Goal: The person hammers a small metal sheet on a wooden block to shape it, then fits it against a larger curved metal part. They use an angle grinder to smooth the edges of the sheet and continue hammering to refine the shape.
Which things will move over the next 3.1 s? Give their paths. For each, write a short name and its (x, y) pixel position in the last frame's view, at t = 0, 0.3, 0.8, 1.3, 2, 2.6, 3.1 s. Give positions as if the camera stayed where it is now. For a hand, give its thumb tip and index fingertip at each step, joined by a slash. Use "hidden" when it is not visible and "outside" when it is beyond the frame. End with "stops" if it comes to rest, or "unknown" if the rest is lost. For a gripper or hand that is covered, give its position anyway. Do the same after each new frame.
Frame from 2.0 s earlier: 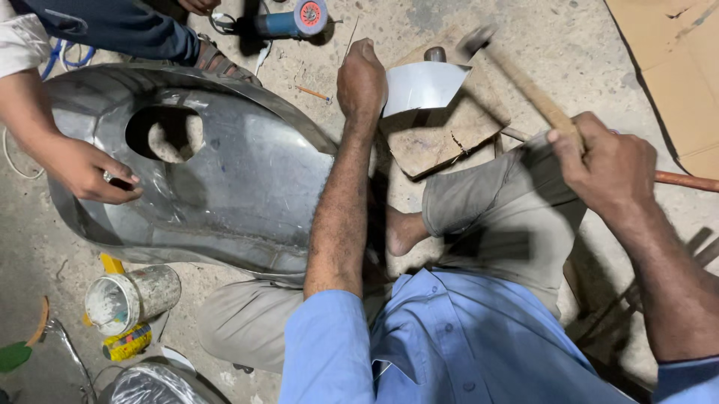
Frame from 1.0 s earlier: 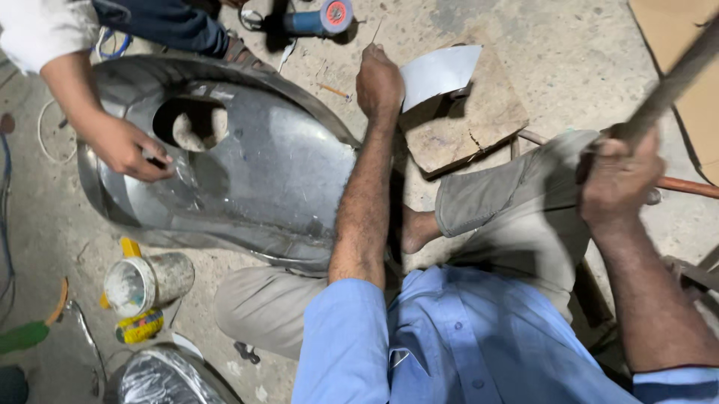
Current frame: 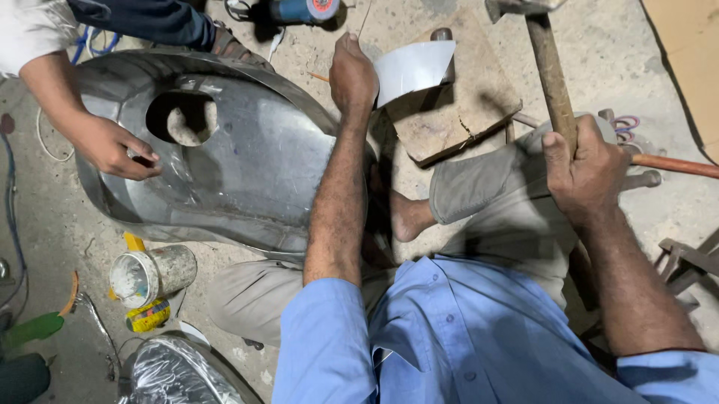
wooden-handled hammer: (553, 79) (568, 75) (511, 77) (535, 61) (598, 85) (536, 71) (484, 139)
small curved metal sheet: (412, 70) (419, 57) (406, 70) (406, 77) (412, 72) (411, 67) (411, 100)
left hand: (353, 35)/(349, 33) (356, 24)/(349, 22) (350, 35)/(345, 32) (349, 45)/(346, 43) (351, 46)/(346, 42) (346, 48)/(340, 45) (353, 55)/(352, 22)
right hand: (547, 125)/(564, 141) (559, 130)/(586, 142) (533, 129)/(556, 132) (544, 111)/(570, 123) (557, 132)/(576, 149) (547, 126)/(564, 134) (493, 185)/(494, 195)

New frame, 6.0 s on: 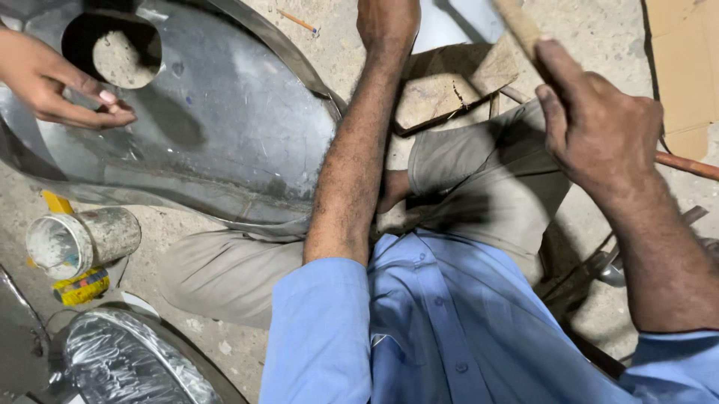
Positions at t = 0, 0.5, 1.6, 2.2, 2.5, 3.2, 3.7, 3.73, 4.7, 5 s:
wooden-handled hammer: (526, 34) (548, 4) (525, 23) (528, 28) (538, 33) (541, 30) outside (555, 6) (517, 36) (520, 34)
small curved metal sheet: hidden (455, 20) (433, 20) (439, 19) (448, 19) (460, 25) (475, 18) (473, 17) (447, 23) (438, 25)
right hand: (548, 91)/(553, 45) (559, 74)/(567, 26) (558, 85)/(563, 46) (561, 86)/(572, 43) (578, 81)/(586, 36) (558, 93)/(564, 53) (585, 73)/(602, 30) (578, 77)/(591, 32) (555, 83)/(562, 39) (555, 83)/(564, 38)

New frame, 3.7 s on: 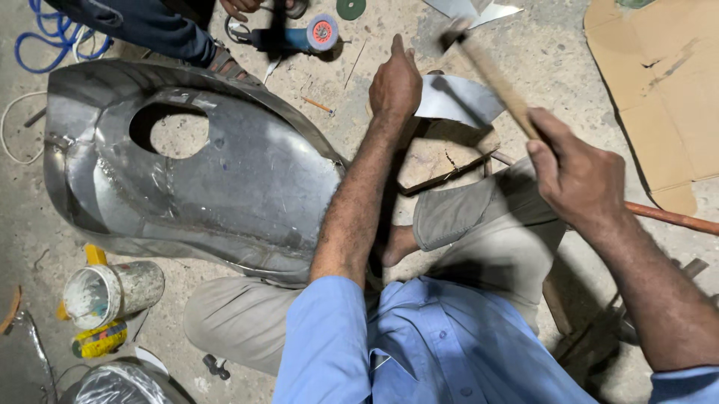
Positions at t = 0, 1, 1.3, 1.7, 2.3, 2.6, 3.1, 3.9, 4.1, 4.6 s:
wooden-handled hammer: (506, 92) (483, 113) (486, 111) (506, 97) (500, 108) (495, 112) (516, 109) (514, 98) (488, 115) (513, 119)
small curved metal sheet: (455, 99) (435, 104) (428, 105) (425, 103) (419, 103) (408, 104) (403, 105) (416, 99) (410, 99) (404, 103)
left hand: (410, 52)/(393, 37) (392, 64)/(380, 50) (383, 68)/(372, 55) (372, 69)/(363, 59) (362, 77)/(353, 69) (352, 83)/(344, 76) (348, 88)/(342, 83) (358, 80)/(351, 73) (358, 80)/(350, 73) (348, 80)/(340, 73)
right hand: (531, 141)/(535, 109) (518, 145)/(518, 114) (518, 145)/(520, 113) (519, 147)/(521, 115) (515, 157)/(517, 125) (516, 157)/(518, 126) (526, 158)/(530, 131) (534, 149)/(532, 119) (533, 146)/(531, 116) (524, 169)/(529, 143)

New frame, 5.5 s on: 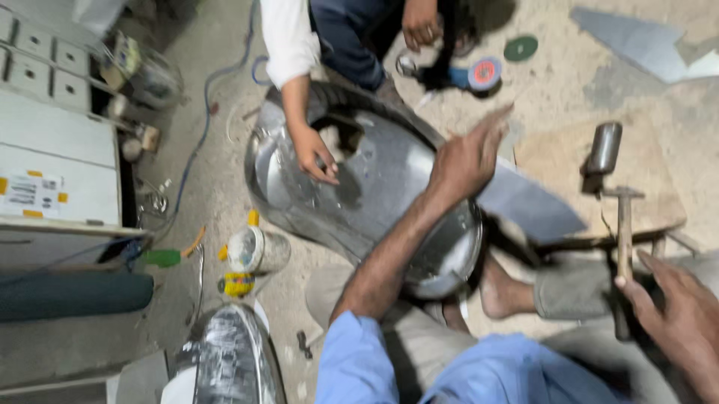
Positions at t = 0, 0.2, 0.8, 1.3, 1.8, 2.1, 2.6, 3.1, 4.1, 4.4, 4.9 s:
small curved metal sheet: (526, 204) (506, 272) (462, 236) (440, 228) (455, 232) stops
left hand: (501, 134)/(507, 110) (529, 201)/(545, 172) (432, 189)/(418, 164) (442, 228)/(448, 229) (458, 230)/(455, 238) (458, 226)/(458, 234) (457, 226)/(457, 233) (458, 228)/(456, 236) stops
right hand: (613, 276)/(635, 250) (557, 275)/(557, 245) (478, 253)/(468, 250) (552, 264)/(540, 256) (559, 300)/(557, 289) (549, 304)/(552, 295) (547, 305)/(548, 297) (544, 302)/(545, 296) (487, 278)/(484, 259) (477, 271)/(477, 258) (474, 268)/(477, 262)

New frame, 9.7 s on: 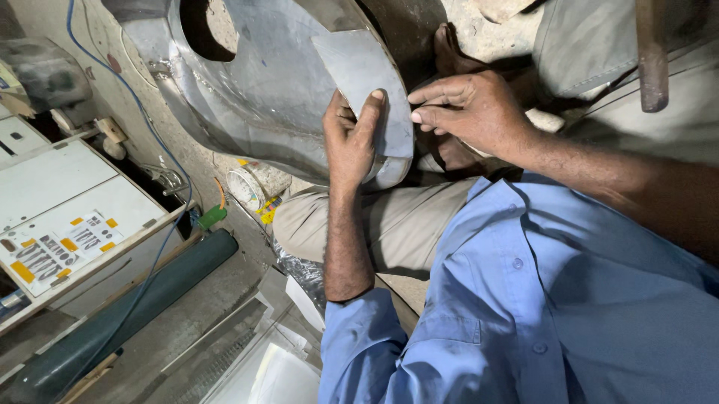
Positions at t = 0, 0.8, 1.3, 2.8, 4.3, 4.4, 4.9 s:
left hand: (376, 94)/(375, 85) (377, 95)/(375, 86) (381, 91)/(379, 81) (381, 88)/(390, 78) stops
right hand: (417, 116)/(412, 100) (415, 112)/(411, 102) (416, 106)/(418, 102) (421, 103)/(423, 96) stops

